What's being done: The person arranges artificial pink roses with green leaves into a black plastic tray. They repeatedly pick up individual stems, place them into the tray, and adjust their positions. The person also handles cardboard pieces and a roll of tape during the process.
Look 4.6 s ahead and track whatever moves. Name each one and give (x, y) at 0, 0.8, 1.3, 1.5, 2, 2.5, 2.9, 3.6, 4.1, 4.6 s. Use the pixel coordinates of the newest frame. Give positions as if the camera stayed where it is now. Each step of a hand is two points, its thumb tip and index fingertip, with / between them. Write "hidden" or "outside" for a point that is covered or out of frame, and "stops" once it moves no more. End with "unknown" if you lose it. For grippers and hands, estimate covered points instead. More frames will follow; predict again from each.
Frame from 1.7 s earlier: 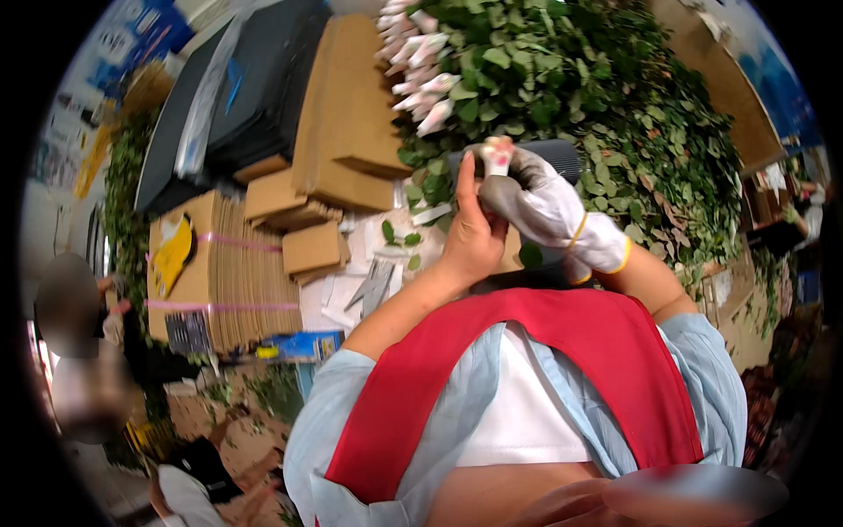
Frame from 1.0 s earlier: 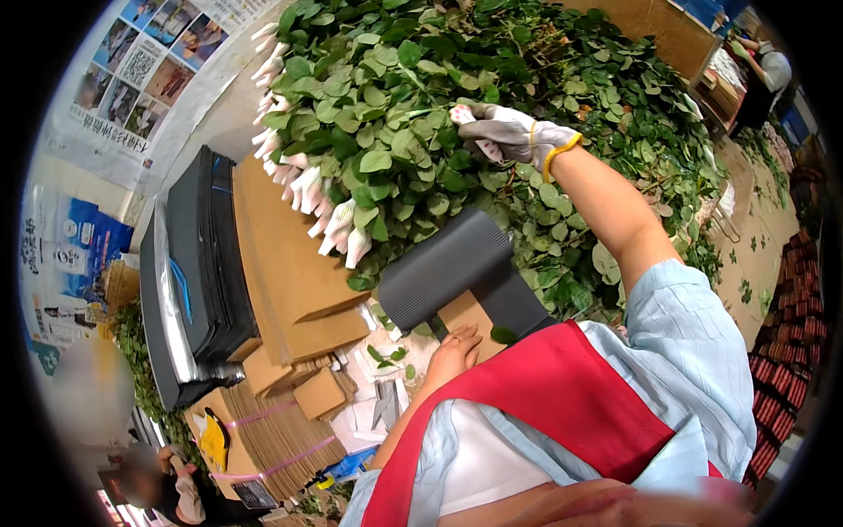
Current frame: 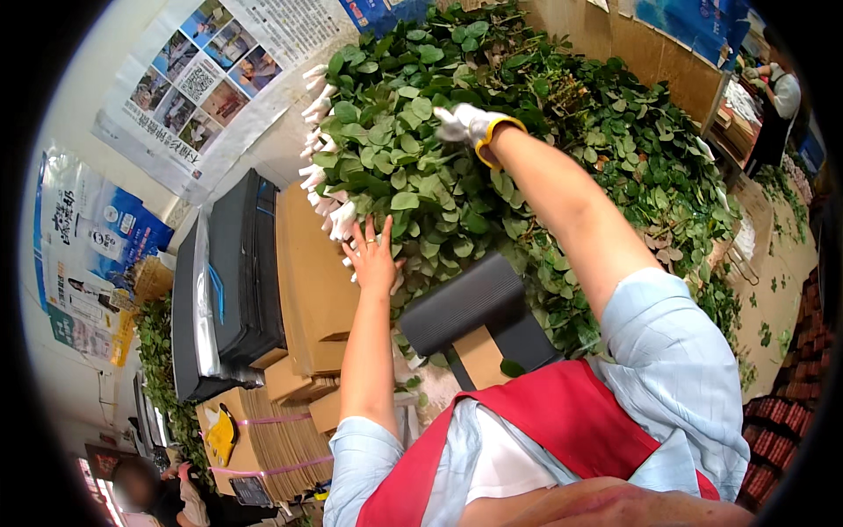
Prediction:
white and pink cat-paw cutter: (443, 115) (505, 112) (488, 135) (509, 208) (389, 386) stops
long pale green strip: (430, 155) (430, 155) (430, 155) (430, 155) (458, 181) (623, 198) (819, 299) hidden hidden hidden
pink rose with leafy stem: hidden hidden hidden hidden hidden hidden hidden (448, 229) (521, 329) (533, 354)
pink rose with leafy stem: hidden hidden hidden hidden hidden hidden hidden hidden (461, 256) (495, 225)
left hand: (402, 258)/(385, 214) (398, 256)/(388, 230) (403, 266)/(402, 228) (397, 261)/(400, 228) (335, 390)/(335, 381) (493, 386)/(495, 380) (491, 384)/(494, 376) (491, 383)/(496, 378) (467, 356)/(485, 350) (491, 396)/(494, 376)
right hand: (428, 120)/(444, 121) (496, 122)/(517, 132) (486, 140)/(504, 143) (494, 214)/(496, 210) (476, 200)/(480, 166) (702, 188)/(698, 179) (791, 243)/(796, 240) (512, 183)/(507, 177) (617, 250)/(594, 237) (557, 200)/(555, 194)

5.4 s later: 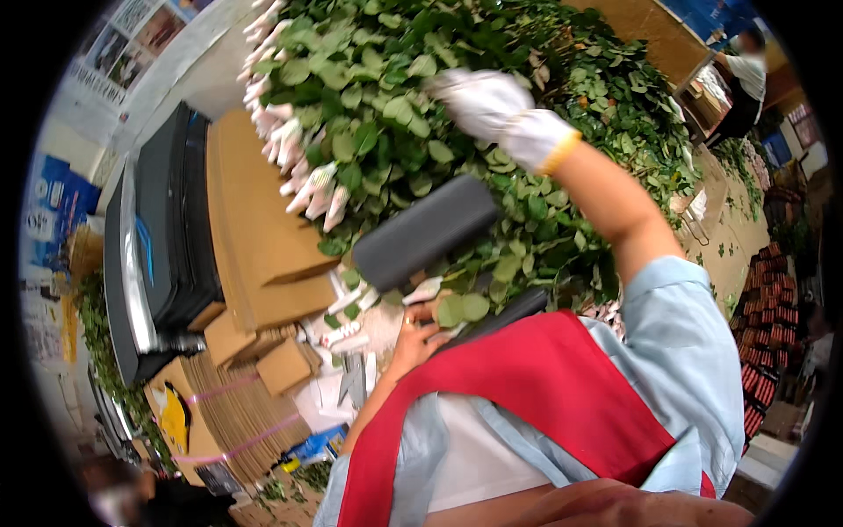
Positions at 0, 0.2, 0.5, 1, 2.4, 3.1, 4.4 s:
pink rose with leafy stem: hidden hidden hidden hidden hidden (406, 152) (356, 157)
left hand: (443, 342)/(440, 330) (442, 341)/(437, 331) (446, 342)/(447, 325) (450, 336)/(449, 304) stops
right hand: (456, 101)/(446, 92) (443, 113)/(432, 98) (445, 122)/(432, 97) (487, 172)/(479, 163) (462, 166)/(460, 161) (483, 144)/(478, 138) (431, 103)/(425, 92)

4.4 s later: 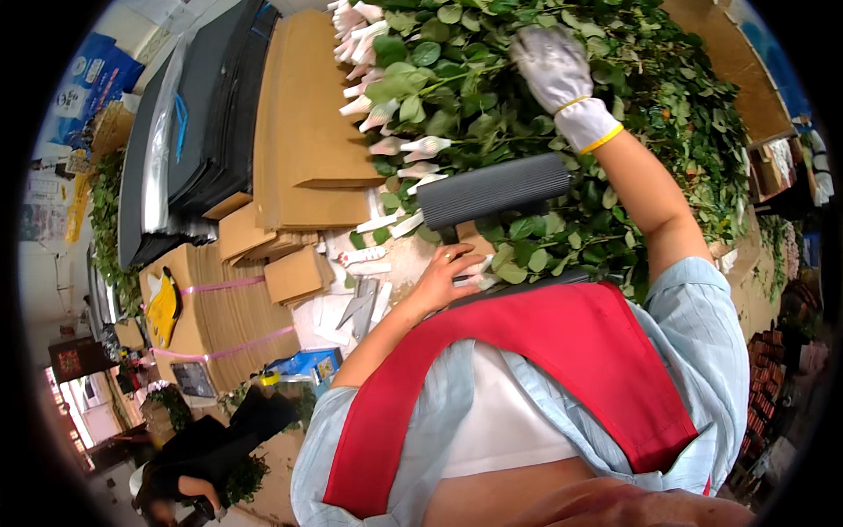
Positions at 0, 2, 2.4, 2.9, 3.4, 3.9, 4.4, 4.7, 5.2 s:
pink rose with leafy stem: (441, 82) (489, 245) (489, 245) (489, 245) (489, 245) (489, 245) (489, 245) (489, 245) (488, 252)
pink rose with leafy stem: hidden (528, 75) (538, 214) (520, 225) (479, 226) stops
left hand: (473, 291)/(481, 257) (483, 272)/(486, 259) (482, 268)/(482, 244) (475, 272)/(475, 244) (460, 239)/(456, 239) (430, 295)/(410, 279) (473, 297)/(472, 267) (482, 295)/(484, 263) (482, 288)/(486, 264)
right hand: (529, 57)/(525, 44) (653, 41)/(639, 12) (621, 221)/(606, 208) (576, 234)/(568, 215) (524, 267)/(492, 230) (520, 261)/(482, 228) (519, 259)/(480, 229) (505, 265)/(506, 257) (497, 250)/(497, 243)

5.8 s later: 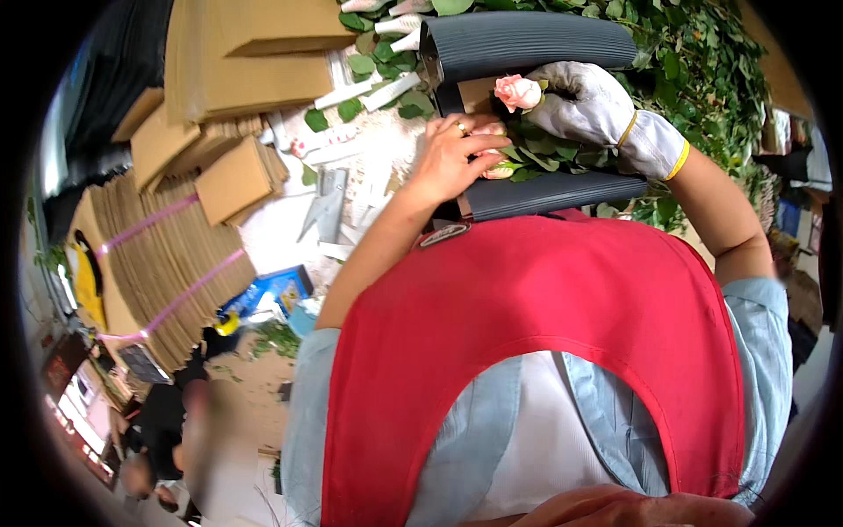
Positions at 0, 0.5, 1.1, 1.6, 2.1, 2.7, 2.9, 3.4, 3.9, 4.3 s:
pink rose with leafy stem: (540, 97) (519, 108) (527, 118) (535, 130) stops
pink rose with leafy stem: (527, 86) (537, 90) (549, 99) (497, 103) (535, 109) stops
pink rose with leafy stem: hidden hidden hidden hidden hidden outside hidden (527, 98) (603, 104) (498, 90)
white mesh bud sleeve: hidden hidden hidden hidden hidden outside outside (491, 91) (505, 117) (497, 124)
left hand: (495, 160)/(503, 143) (506, 159)/(512, 142) (505, 163)/(511, 145) (496, 165)/(507, 135) (484, 144)/(490, 127) (475, 139)/(477, 102) (479, 133)/(474, 88) (490, 135)/(481, 108) (478, 115)/(490, 106) (474, 132)/(487, 107)
right hand: (526, 105)/(521, 92) (530, 116)/(525, 92) (537, 121)/(527, 105) (508, 107)/(511, 93) (586, 114)/(579, 92) (693, 3)/outside unknown

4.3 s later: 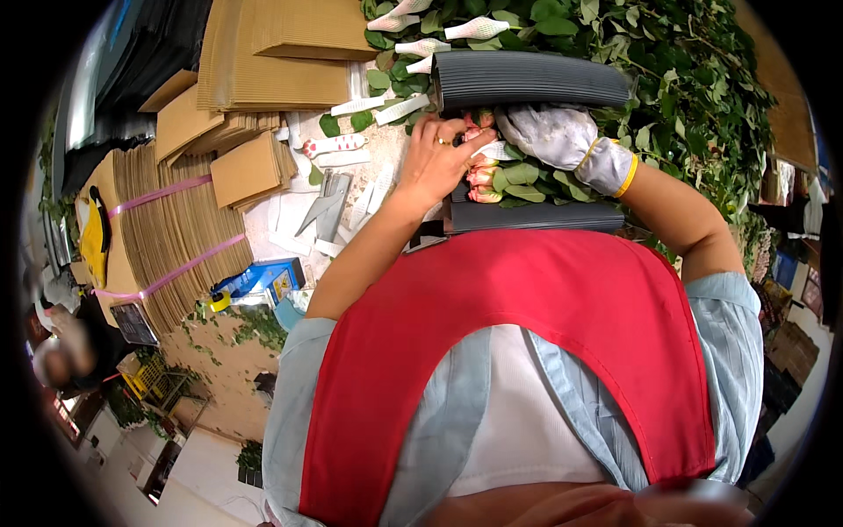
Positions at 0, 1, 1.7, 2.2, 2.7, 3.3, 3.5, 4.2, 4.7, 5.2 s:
pink rose with leafy stem: (501, 120) (531, 116) hidden hidden hidden hidden hidden hidden hidden hidden
black corrugated sheet: hidden (554, 219) (557, 193) (545, 191) (571, 144) (512, 192) (529, 167) (543, 199) (551, 195) (551, 195)
small brown cardboard piece: hidden (247, 168) (247, 168) (247, 168) (247, 168) (247, 168) (247, 168) (547, 152) (497, 153) (502, 139)
left hand: (473, 157)/(487, 135) (485, 188)/(485, 148) (447, 184)/(447, 156) (455, 217)/(478, 189) (466, 211)/(482, 196) (481, 211)/(489, 186) (479, 200)/(490, 183) (462, 209)/(478, 194) (451, 207)/(485, 193) (474, 197)/(491, 174)
right hand: (530, 126)/(509, 108) (660, 43)/(609, 30) (513, 183)/(473, 158) (518, 174)/(475, 148) (530, 184)/(489, 150) (530, 213)/(512, 196) (283, 213)/(280, 185) (559, 157)/(569, 151) (524, 158)/(538, 151) outside

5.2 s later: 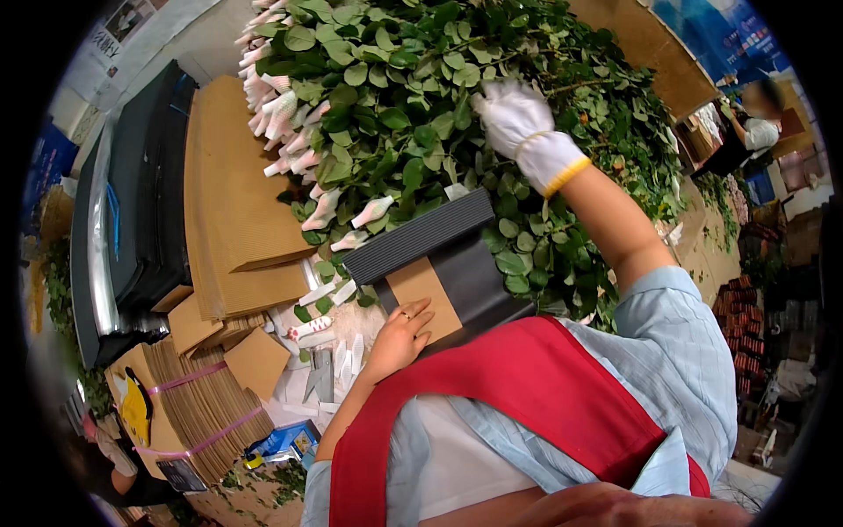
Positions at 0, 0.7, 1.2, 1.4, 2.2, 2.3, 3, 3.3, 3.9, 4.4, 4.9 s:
pink rose with leafy stem: (408, 99) (429, 82) (484, 312) stops
pink rose with leafy stem: hidden hidden hidden hidden (371, 66) (360, 61) (473, 282) (476, 286) (480, 296) stops
pink rose with leafy stem: hidden hidden hidden hidden hidden hidden hidden hidden (486, 207) (472, 278) (477, 276)
left hand: (426, 336)/(432, 314) (423, 315)/(432, 303) (427, 343)/(433, 319) (422, 344)/(420, 310) (426, 346)/(430, 327) (429, 348)/(432, 328) (421, 338)/(424, 323) (423, 345)/(428, 328) (423, 345)/(426, 326) (423, 342)/(428, 316) (417, 332)/(420, 295)
right hand: (484, 101)/(473, 88) (602, 92)/(583, 62) (489, 126)/(468, 107) (442, 102)/(435, 93) (419, 49)/(412, 39) (424, 34)/(416, 21) (532, 256)/(534, 248) (547, 248)/(546, 248) (536, 175)/(520, 156) (508, 264)/(505, 261) (411, 91)/(412, 86)

